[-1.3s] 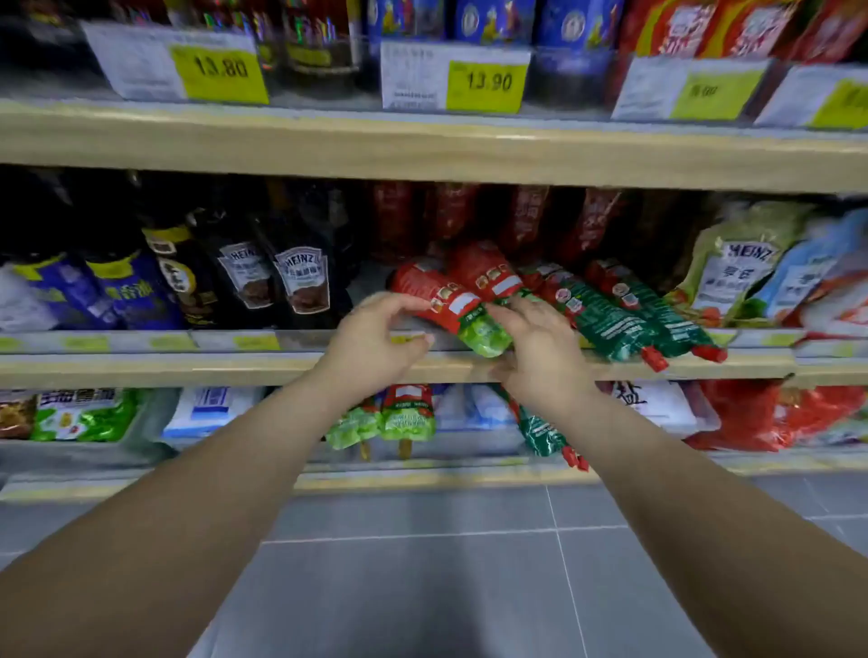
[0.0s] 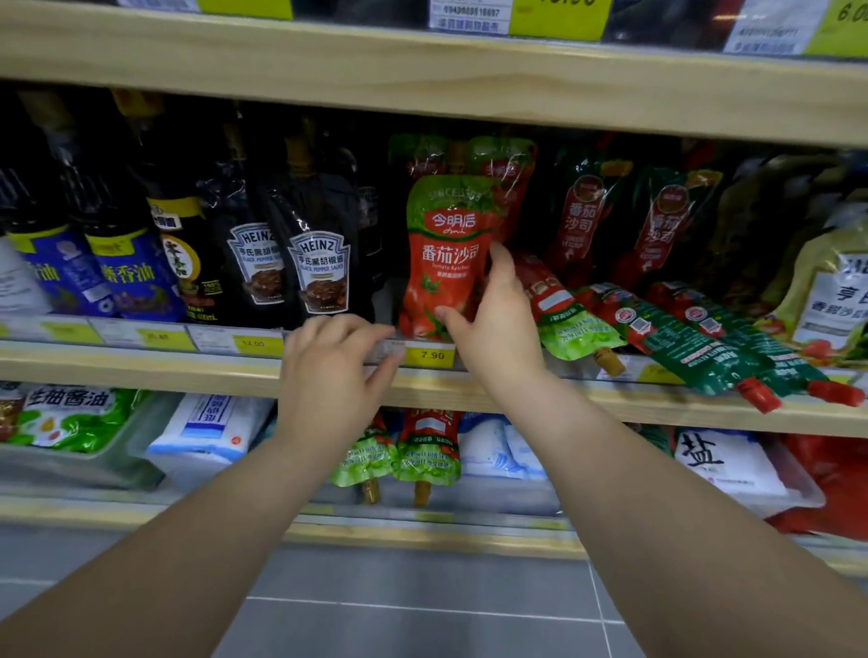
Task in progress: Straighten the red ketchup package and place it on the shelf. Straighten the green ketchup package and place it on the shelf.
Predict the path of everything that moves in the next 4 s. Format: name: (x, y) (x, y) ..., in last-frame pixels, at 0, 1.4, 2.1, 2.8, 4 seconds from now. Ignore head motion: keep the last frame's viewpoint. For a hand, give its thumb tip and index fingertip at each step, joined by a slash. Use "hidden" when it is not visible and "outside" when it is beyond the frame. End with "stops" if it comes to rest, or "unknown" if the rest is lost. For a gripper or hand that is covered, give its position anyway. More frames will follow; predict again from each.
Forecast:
red ketchup pouch with light green top: (448, 255) (418, 245) stops
red ketchup pouch with light green top: (559, 312) (570, 299) (562, 283) (511, 253) (509, 249)
dark green ketchup pouch with red cap: (667, 342) (667, 342) (667, 342) (667, 342) (653, 327)
left hand: (397, 353)/(386, 329) (541, 345)/(522, 287) (532, 280)/(519, 269) (446, 373)/(435, 335) (656, 355)/(657, 302)
right hand: (436, 309)/(486, 242) (615, 337)/(588, 310) (529, 322)/(567, 284) (505, 282)/(539, 255) (748, 350)/(728, 310)

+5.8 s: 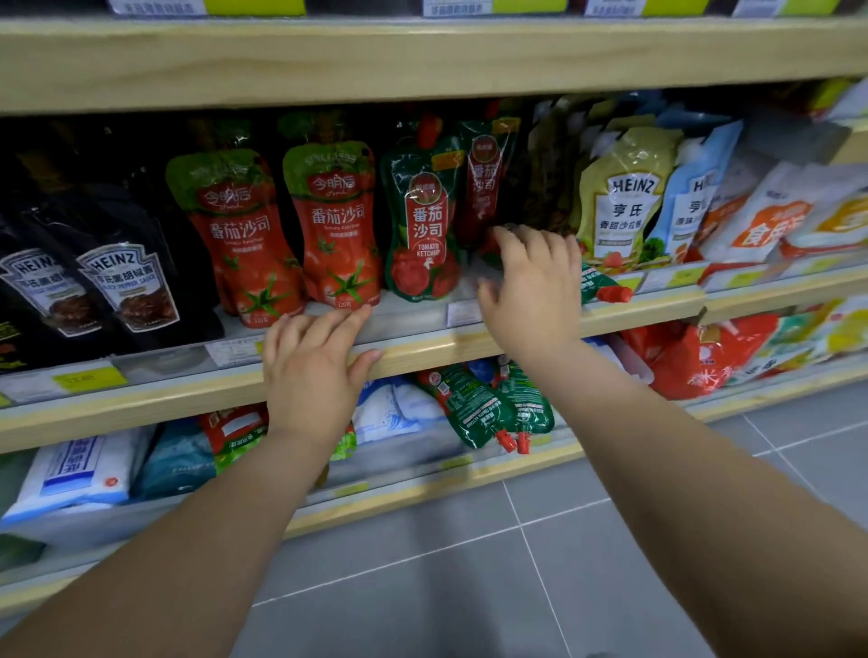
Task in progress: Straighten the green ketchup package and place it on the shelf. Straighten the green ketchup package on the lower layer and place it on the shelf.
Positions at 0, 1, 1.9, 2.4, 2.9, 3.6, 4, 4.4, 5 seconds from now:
dark green ketchup pouch with red cap: (586, 278) (553, 259) (519, 214) (511, 212) (502, 207) stops
dark green ketchup pouch with red cap: (468, 404) (468, 404) (468, 404) (468, 404) (467, 403) (470, 392) (477, 398) (511, 332) (543, 211)
left hand: (375, 345)/(361, 307) (534, 269)/(545, 241) (454, 306)/(441, 267) (429, 332)/(422, 297) (423, 378)/(433, 351) (458, 428)/(460, 382) (472, 382)/(476, 367) (507, 303)/(509, 305) (436, 339)/(422, 293)
right hand: (487, 276)/(505, 223) (600, 257)/(592, 212) (503, 255)/(562, 177) (496, 250)/(545, 182) (476, 423)/(493, 380) (504, 419)/(488, 399) (505, 378)/(511, 333) (468, 416)/(536, 340) (492, 258)/(563, 225)

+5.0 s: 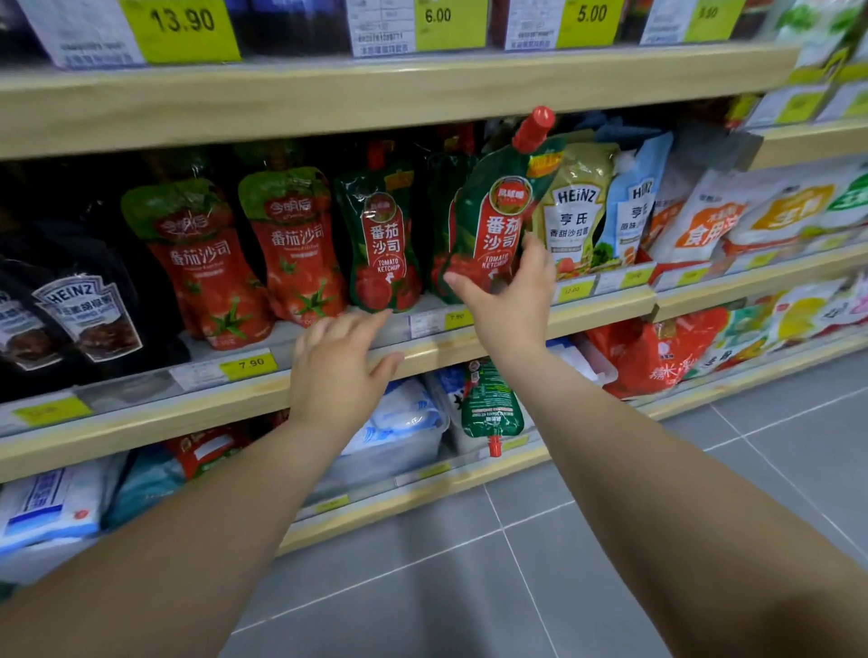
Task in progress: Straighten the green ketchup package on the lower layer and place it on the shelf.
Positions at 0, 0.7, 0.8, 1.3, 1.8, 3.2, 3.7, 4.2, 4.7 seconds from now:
dark green ketchup pouch with red cap: (490, 402) (490, 402) (490, 402) (490, 402) (485, 396) (484, 354) (408, 261) (397, 248) (395, 247)
left hand: (398, 351)/(384, 308) (399, 361)/(383, 317) (399, 362)/(383, 318) (401, 372)/(383, 325) (421, 456)/(423, 419) (448, 341)/(445, 316) (315, 383)/(302, 333) (316, 381)/(303, 334) (269, 388)/(248, 338)
right hand: (446, 271)/(512, 236) (451, 271)/(499, 252) (452, 274)/(495, 263) (480, 361)/(516, 331) (491, 438)/(485, 390) (442, 395)/(481, 354) (386, 286)/(435, 249) (382, 294)/(428, 259) (357, 376)/(369, 348)

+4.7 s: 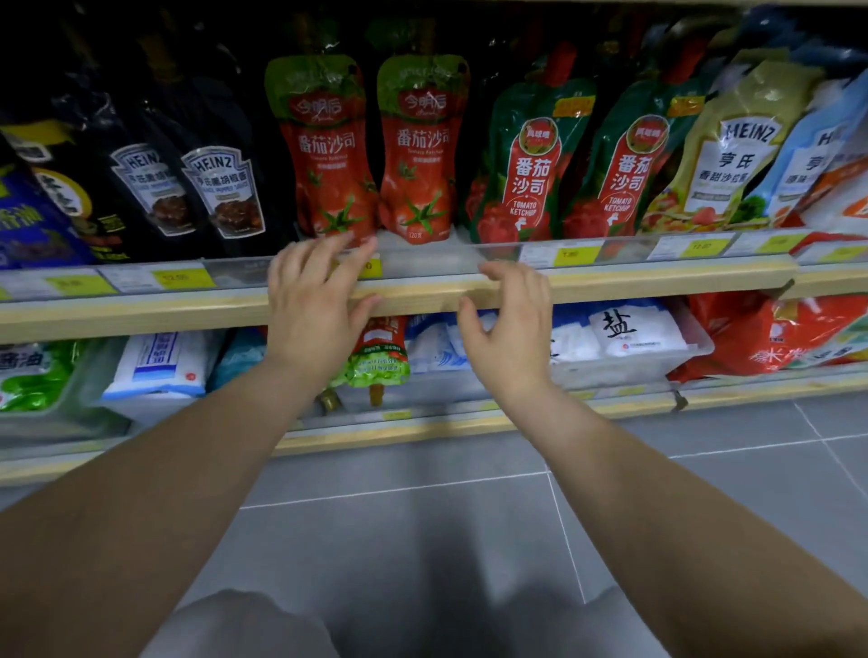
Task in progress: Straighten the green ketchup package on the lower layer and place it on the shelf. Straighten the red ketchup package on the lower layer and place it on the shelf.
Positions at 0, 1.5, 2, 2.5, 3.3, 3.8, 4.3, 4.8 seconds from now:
red ketchup pouch with light green top: (377, 350) (390, 322) (375, 228) (440, 180) (436, 173) stops
left hand: (377, 292)/(364, 239) (415, 370)/(390, 329) (423, 270)/(403, 256) (359, 263)/(328, 216) (315, 289)/(309, 250) (284, 324)/(283, 291) (238, 415)/(237, 371) (302, 371)/(301, 337)
right hand: (466, 296)/(481, 269) (397, 242)/(391, 230) (379, 327)/(425, 246) (411, 226)/(447, 184) (420, 228)/(451, 200) (355, 350)/(364, 315) (330, 393)/(300, 351) (326, 366)/(304, 342)

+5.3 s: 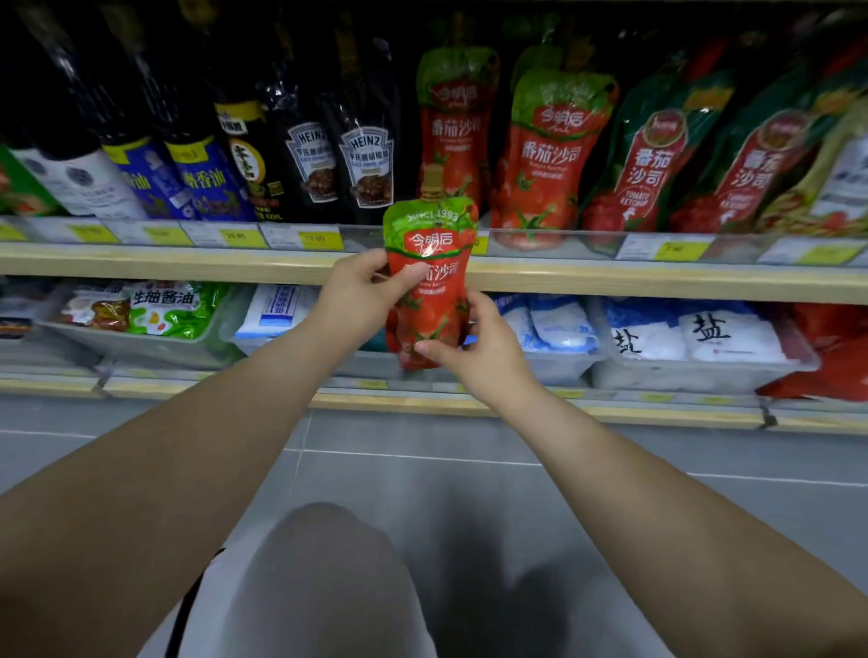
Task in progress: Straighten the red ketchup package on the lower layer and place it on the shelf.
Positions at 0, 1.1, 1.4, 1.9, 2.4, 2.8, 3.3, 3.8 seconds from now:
dark green ketchup pouch with red cap: (651, 156) (651, 156) (651, 156) (651, 156) (651, 156) (651, 156) (636, 154) (629, 154)
red ketchup pouch with light green top: (430, 282) (454, 164) (448, 156) (446, 144) stops
left hand: (423, 264)/(420, 271) (383, 260)/(383, 225) (386, 260)/(384, 223) (470, 198)/(414, 135) (467, 200)/(421, 126) (507, 208)/(465, 150) (650, 219)/(626, 139) (652, 208)/(641, 121)
right hand: (414, 346)/(449, 291) (440, 200)/(468, 175) (438, 203)/(467, 184) (520, 206)/(597, 145) (542, 206)/(617, 111) (579, 203)/(652, 142) (702, 207)/(820, 132) (710, 214)/(832, 122)

